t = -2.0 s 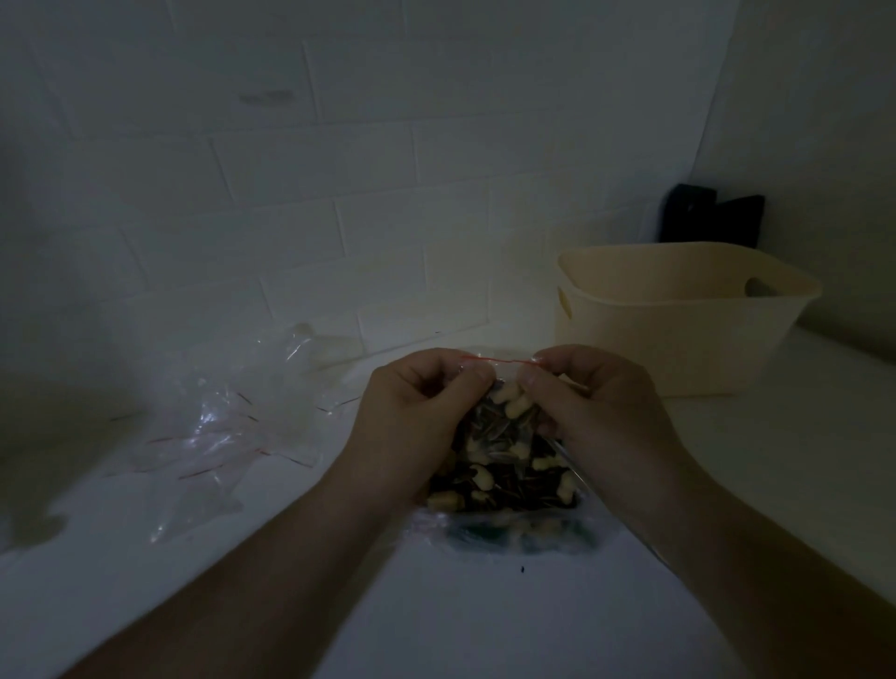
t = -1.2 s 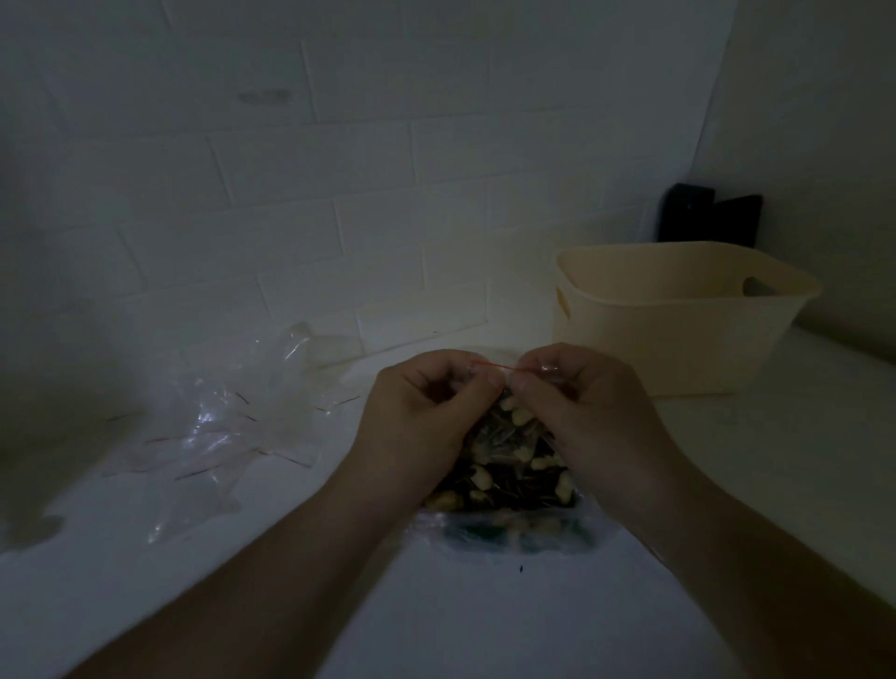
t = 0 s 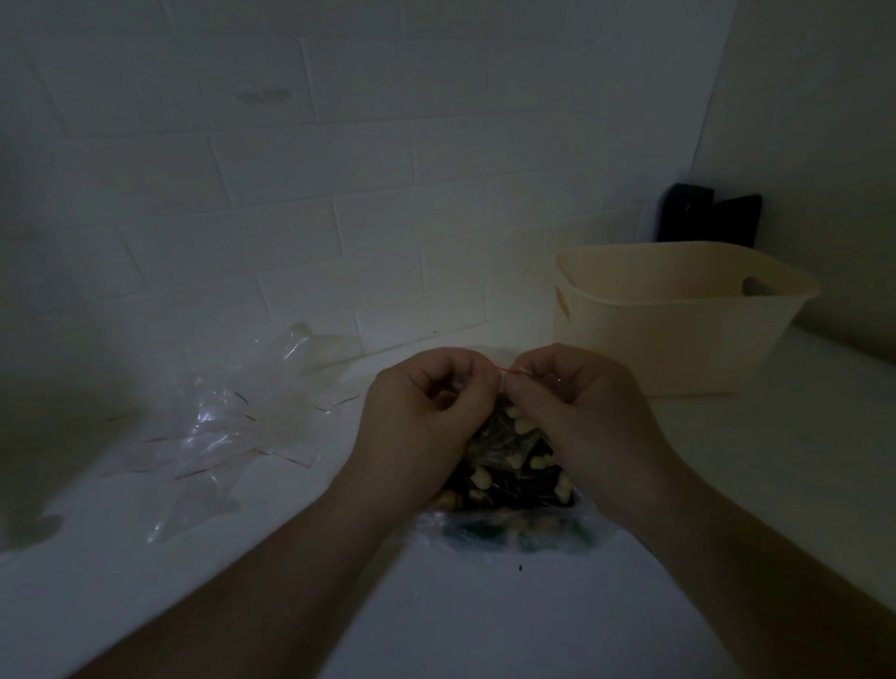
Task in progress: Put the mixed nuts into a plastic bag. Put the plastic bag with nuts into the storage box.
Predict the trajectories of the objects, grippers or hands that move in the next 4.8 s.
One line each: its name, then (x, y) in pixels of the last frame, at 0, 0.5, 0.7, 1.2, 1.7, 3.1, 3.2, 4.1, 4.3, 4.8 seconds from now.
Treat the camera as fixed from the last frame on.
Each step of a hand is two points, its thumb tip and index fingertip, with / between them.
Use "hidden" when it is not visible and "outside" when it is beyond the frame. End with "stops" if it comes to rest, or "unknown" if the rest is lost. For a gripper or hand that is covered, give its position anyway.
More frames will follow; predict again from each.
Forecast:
small clear zip bag of nuts: (501, 417) (490, 403) (495, 409) (500, 402) (511, 360) (531, 375) (532, 366) (701, 221) (671, 304) (624, 383)
beige plastic storage box: (676, 315) (676, 315) (676, 315) (676, 315) (676, 315) (676, 315) (676, 315) (686, 312) (730, 322) (748, 335)
left hand: (485, 375)/(499, 386) (470, 360)/(481, 376) (476, 365)/(482, 376) (476, 362)/(478, 382) (480, 344)/(496, 348) (500, 360)/(495, 356) (507, 373)/(498, 347) (586, 292)/(589, 312) (604, 337)/(604, 321) (614, 359)/(616, 333)
right hand: (504, 375)/(503, 384) (507, 369)/(508, 380) (515, 369)/(516, 381) (524, 372)/(534, 390) (535, 353)/(538, 364) (525, 369)/(511, 362) (531, 364)/(513, 359) (701, 211)/(702, 207) (663, 302)/(670, 296) (641, 380)/(646, 368)

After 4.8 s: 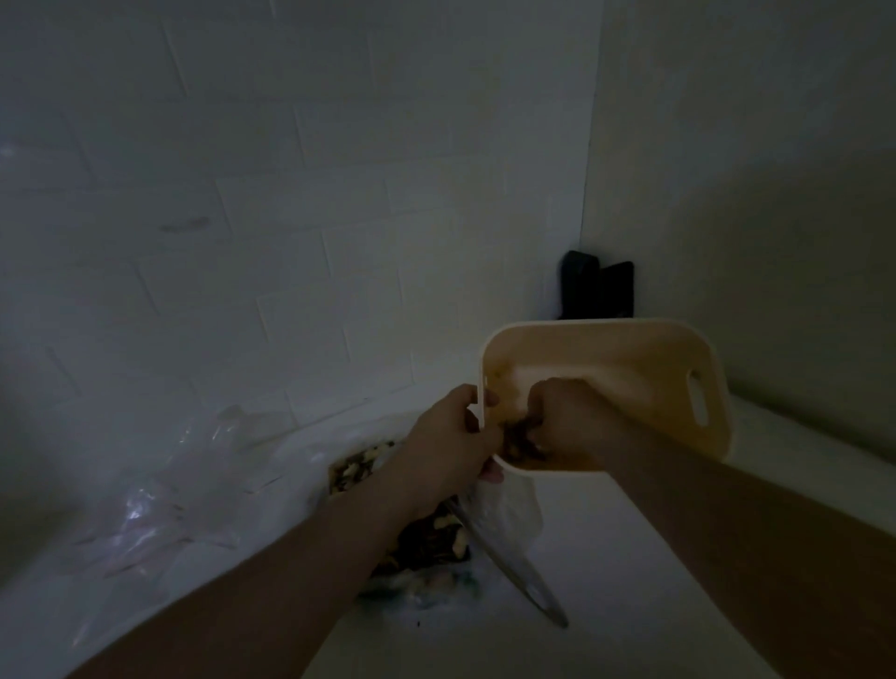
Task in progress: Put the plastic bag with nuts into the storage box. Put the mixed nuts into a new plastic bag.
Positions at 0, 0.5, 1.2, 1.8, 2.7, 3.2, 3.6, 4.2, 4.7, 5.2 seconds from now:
small clear zip bag: hidden hidden hidden (276, 429) (374, 469) (371, 493) (363, 490) (359, 492) (328, 471) (326, 472)
beige plastic storage box: (605, 395) (594, 380) (581, 386) stops
long-handled metal spoon: (479, 535) (479, 535) (479, 535) (479, 535) (479, 535) (479, 535) (479, 535) (479, 535) (479, 535) (447, 499)
left hand: (494, 427)/(497, 403) (495, 401)/(480, 379) (271, 505)/(314, 484) (271, 425)/(272, 428) (358, 459)/(350, 477) (359, 462)/(354, 477) (391, 522)/(367, 439) (390, 516)/(380, 458) (349, 482)/(344, 444) (347, 489)/(349, 445)
right hand: (532, 436)/(537, 425) (530, 379)/(521, 387) (401, 434)/(391, 429) (388, 465)/(378, 460) (388, 461)/(378, 463) (372, 480)/(364, 476) (389, 461)/(369, 474) (385, 468)/(376, 468) (454, 537)/(469, 513) (429, 490)/(401, 505)

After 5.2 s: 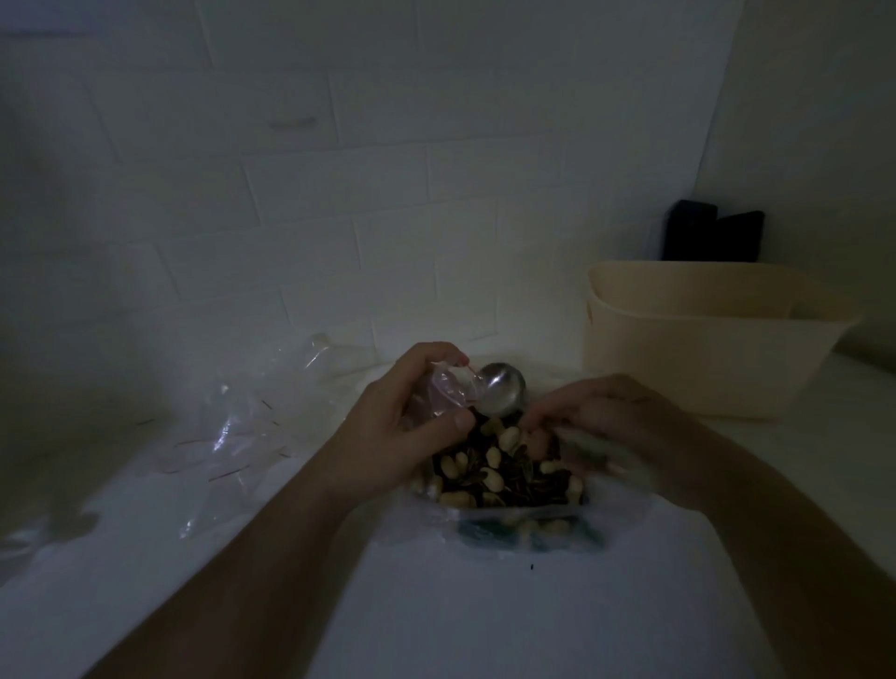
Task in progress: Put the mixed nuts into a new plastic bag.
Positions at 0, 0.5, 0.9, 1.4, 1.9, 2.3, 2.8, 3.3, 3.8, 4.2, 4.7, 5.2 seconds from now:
small clear zip bag: (440, 392) (454, 387) (448, 379) (439, 372) (445, 369) (454, 383) (482, 393) (473, 391) (474, 396) (472, 391) (443, 365) (434, 365)
long-handled metal spoon: (571, 437) (592, 355) (526, 362) (549, 359) (562, 357) (623, 338) (651, 290) (587, 324) (596, 331) (592, 344) (602, 334) (535, 372)
plastic-lined tub of mixed nuts: (511, 472) (511, 472) (511, 472) (504, 453) (505, 457) (515, 459) (515, 459) (515, 459) (515, 459) (515, 459) (508, 455) (505, 451)
left hand: (467, 410)/(461, 368) (474, 406)/(466, 360) (470, 386)/(458, 356) (464, 375)/(452, 349) (466, 377)/(456, 353) (481, 400)/(470, 350) (515, 411)/(499, 367) (507, 405)/(489, 374) (506, 409)/(486, 375) (500, 404)/(484, 376) (464, 372)/(449, 342) (459, 363)/(427, 321)
right hand: (554, 423)/(525, 435) (582, 351)/(593, 402) (514, 365)/(526, 407) (531, 358)/(541, 406) (540, 362)/(518, 394) (613, 327)/(587, 362) (636, 274)/(607, 314) (557, 324)/(540, 343) (559, 329)/(545, 339) (558, 332)/(538, 335) (586, 325)/(571, 359) (509, 375)/(505, 407)

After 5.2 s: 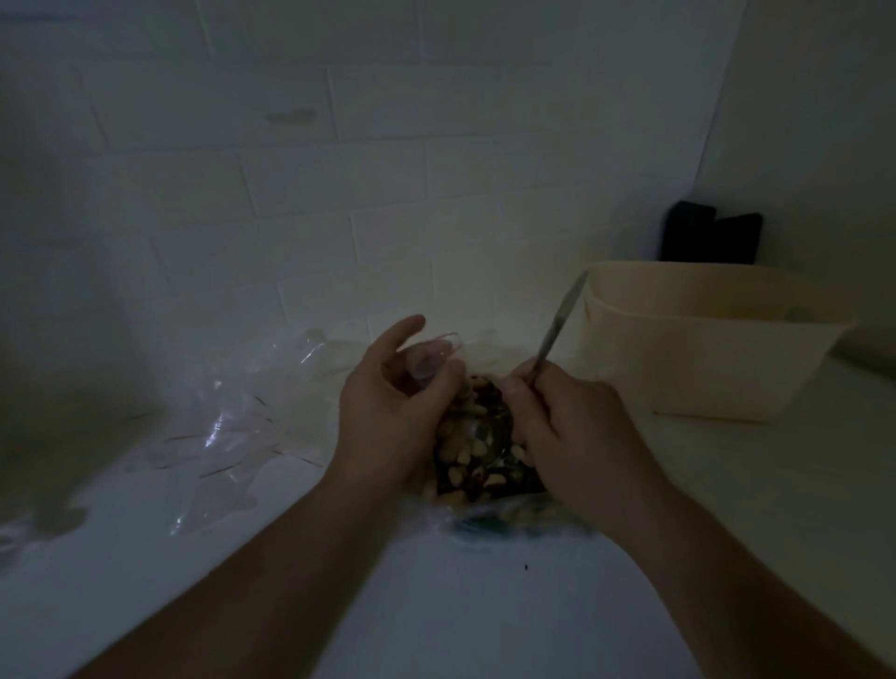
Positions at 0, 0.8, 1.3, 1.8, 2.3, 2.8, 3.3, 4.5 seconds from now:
small clear zip bag: (431, 363) (399, 348) (395, 347) (464, 392) (481, 402) (447, 376) (411, 366) (456, 397)
long-handled metal spoon: (533, 371) (545, 377) (566, 364) (657, 311) (595, 345) (638, 319) (519, 383) (636, 320)
plastic-lined tub of mixed nuts: (501, 451) (481, 452) (484, 461) (484, 461) (484, 461) (484, 461) (479, 455) (487, 463)
left hand: (456, 361)/(425, 319) (418, 335)/(356, 283) (408, 333)/(351, 284) (492, 396)/(437, 304) (495, 427)/(448, 319) (461, 396)/(453, 369) (431, 359)/(425, 359) (499, 415)/(461, 391)
right hand: (507, 374)/(502, 406) (508, 384)/(493, 415) (545, 357)/(532, 392) (641, 293)/(615, 326) (561, 336)/(536, 343) (618, 310)/(588, 339) (499, 381)/(493, 410) (617, 308)/(591, 334)

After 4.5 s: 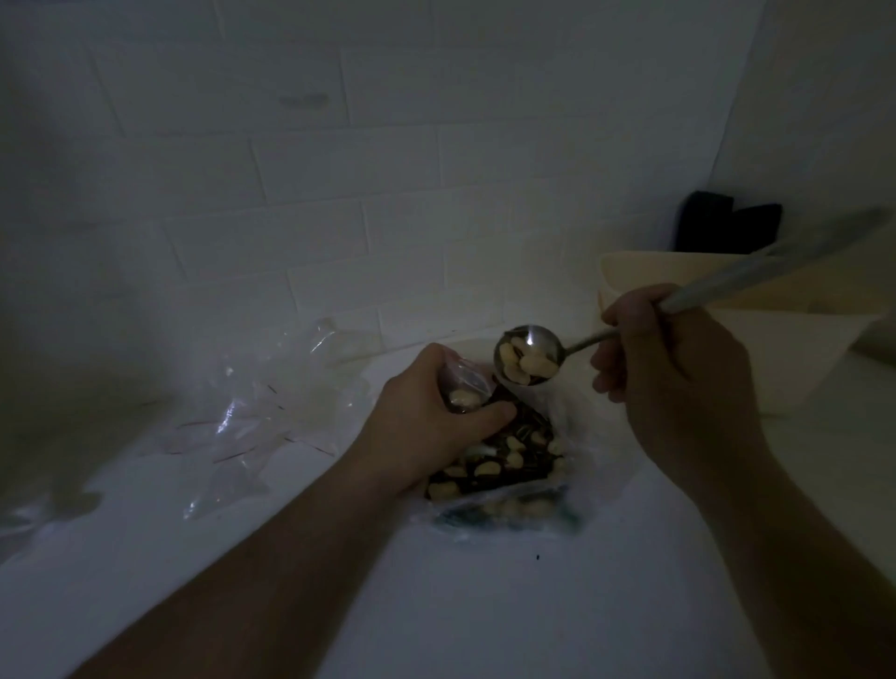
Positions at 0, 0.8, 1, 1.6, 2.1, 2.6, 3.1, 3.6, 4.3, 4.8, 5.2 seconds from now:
small clear zip bag: (468, 386) (482, 393) (479, 390) (442, 367) (463, 377) (483, 388) (496, 394) (512, 390) (491, 396) (494, 391) (498, 391)
long-handled metal spoon: (658, 308) (594, 330) (615, 319) (587, 352) (581, 411) (539, 433) stops
left hand: (512, 405)/(473, 380) (519, 406)/(478, 395) (513, 398)/(478, 387) (470, 340)/(448, 335) (477, 374)/(468, 349) (501, 393)/(469, 374) (503, 370)/(492, 372) (487, 371)/(489, 375) (480, 366)/(466, 375) (493, 359)/(493, 357) (492, 356)/(487, 361)
right hand: (635, 297)/(608, 323) (572, 321)/(550, 340) (599, 305)/(574, 330) (560, 350)/(545, 369) (629, 385)/(632, 394) (486, 381)/(491, 347) (518, 356)/(516, 367) (533, 348)/(531, 366) (481, 387)/(484, 368) (490, 385)/(496, 355) (496, 390)/(503, 372)

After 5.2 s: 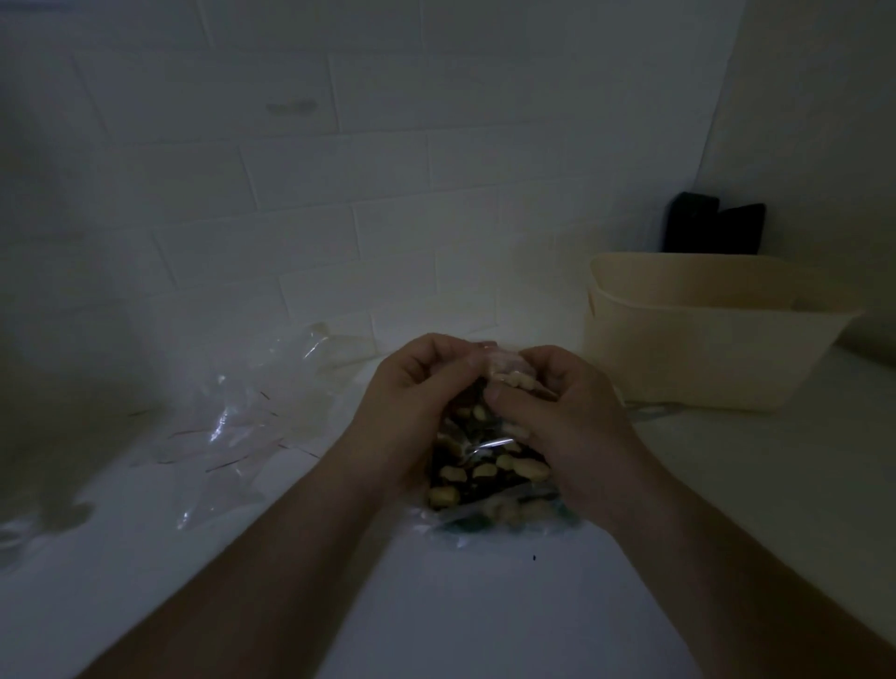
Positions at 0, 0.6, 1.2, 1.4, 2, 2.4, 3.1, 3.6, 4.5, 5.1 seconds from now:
left hand: (484, 359)/(478, 364) (485, 369)/(486, 361) (518, 412)/(498, 381) (514, 408)/(497, 374) (499, 407)/(493, 359) (499, 412)/(501, 377) (481, 368)/(494, 374) (474, 359)/(480, 363) (463, 352)/(472, 381) (476, 364)/(487, 373)
right hand: (488, 392)/(495, 375) (493, 390)/(488, 355) (523, 350)/(509, 363) (521, 355)/(512, 359) (521, 359)/(517, 342) (499, 374)/(518, 370) (511, 367)/(525, 368) (522, 358)/(528, 345) (517, 358)/(511, 363) (518, 358)/(513, 369)

